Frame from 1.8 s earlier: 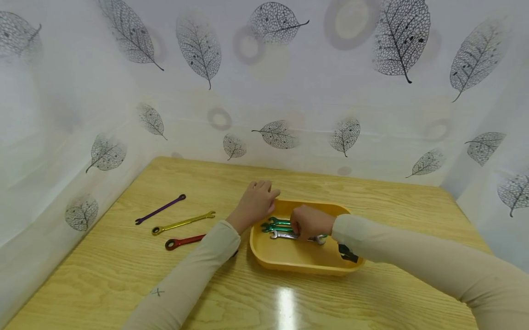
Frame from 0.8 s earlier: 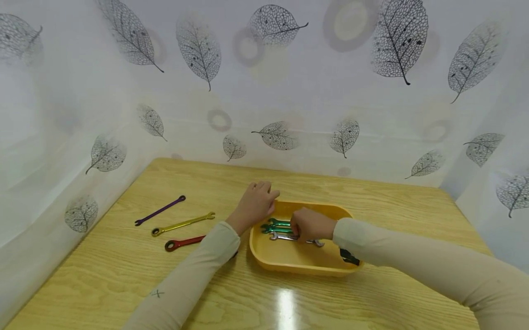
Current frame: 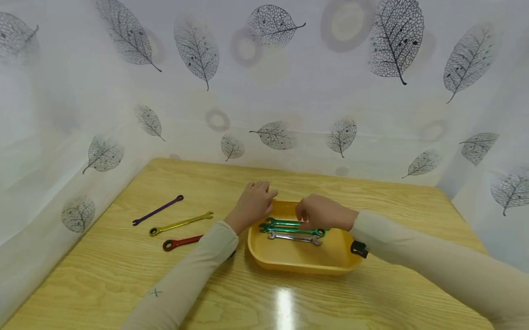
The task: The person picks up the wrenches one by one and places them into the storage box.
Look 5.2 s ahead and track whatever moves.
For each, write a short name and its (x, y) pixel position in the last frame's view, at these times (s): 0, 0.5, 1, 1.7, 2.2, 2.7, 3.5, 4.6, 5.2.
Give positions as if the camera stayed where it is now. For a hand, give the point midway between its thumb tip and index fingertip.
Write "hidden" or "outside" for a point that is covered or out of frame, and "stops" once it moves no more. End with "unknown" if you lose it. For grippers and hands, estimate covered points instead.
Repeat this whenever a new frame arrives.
right hand: (301, 227) (323, 207) (346, 201) (346, 203) (342, 204) (339, 206) stops

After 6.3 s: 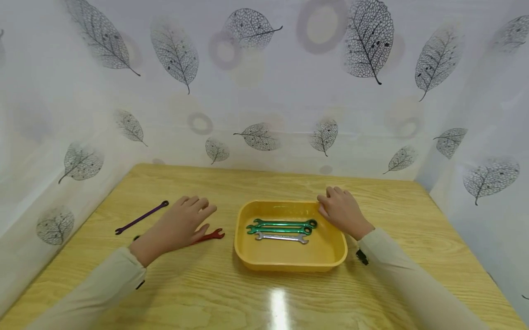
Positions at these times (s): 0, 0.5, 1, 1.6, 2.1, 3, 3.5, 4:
left hand: (210, 220) (199, 225) (196, 233) (194, 239) (188, 244) (184, 246) (181, 249) (180, 249)

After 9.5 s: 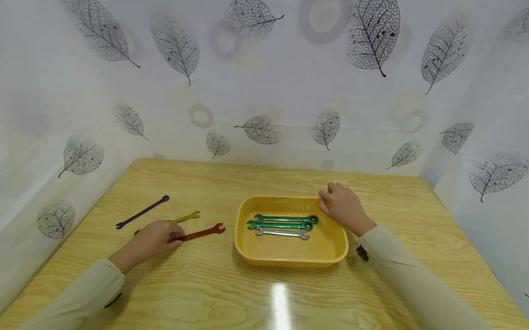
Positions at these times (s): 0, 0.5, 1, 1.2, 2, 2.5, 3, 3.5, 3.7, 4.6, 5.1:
red combination wrench: (189, 237) (188, 236) (189, 232) (189, 233) (187, 230) (186, 226) (184, 219) (183, 216) (183, 213) (202, 202) (218, 203)
left hand: (182, 243) (182, 244) (183, 240) (183, 240) (180, 236) (180, 231) (179, 224) (177, 221) (178, 217) (191, 207) (207, 207)

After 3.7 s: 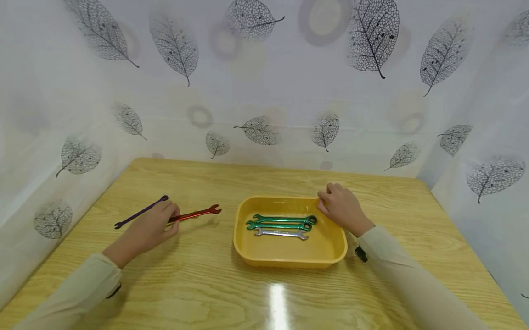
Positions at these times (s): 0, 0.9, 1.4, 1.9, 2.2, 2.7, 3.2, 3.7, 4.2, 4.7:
red combination wrench: (183, 216) (202, 206) (219, 206) (237, 208) (247, 210) (259, 218) (271, 220) (280, 225) (287, 230) (289, 231)
left hand: (177, 221) (191, 211) (207, 210) (226, 210) (235, 212) (250, 219) (260, 220) (269, 224) (277, 229) (282, 231)

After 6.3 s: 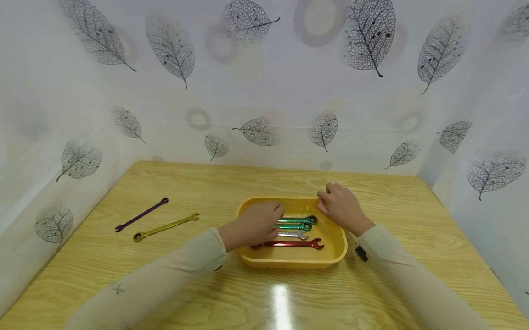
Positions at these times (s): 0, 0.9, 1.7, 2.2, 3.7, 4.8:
left hand: (277, 224) (241, 206) (183, 208) (165, 215) (167, 229) (167, 229)

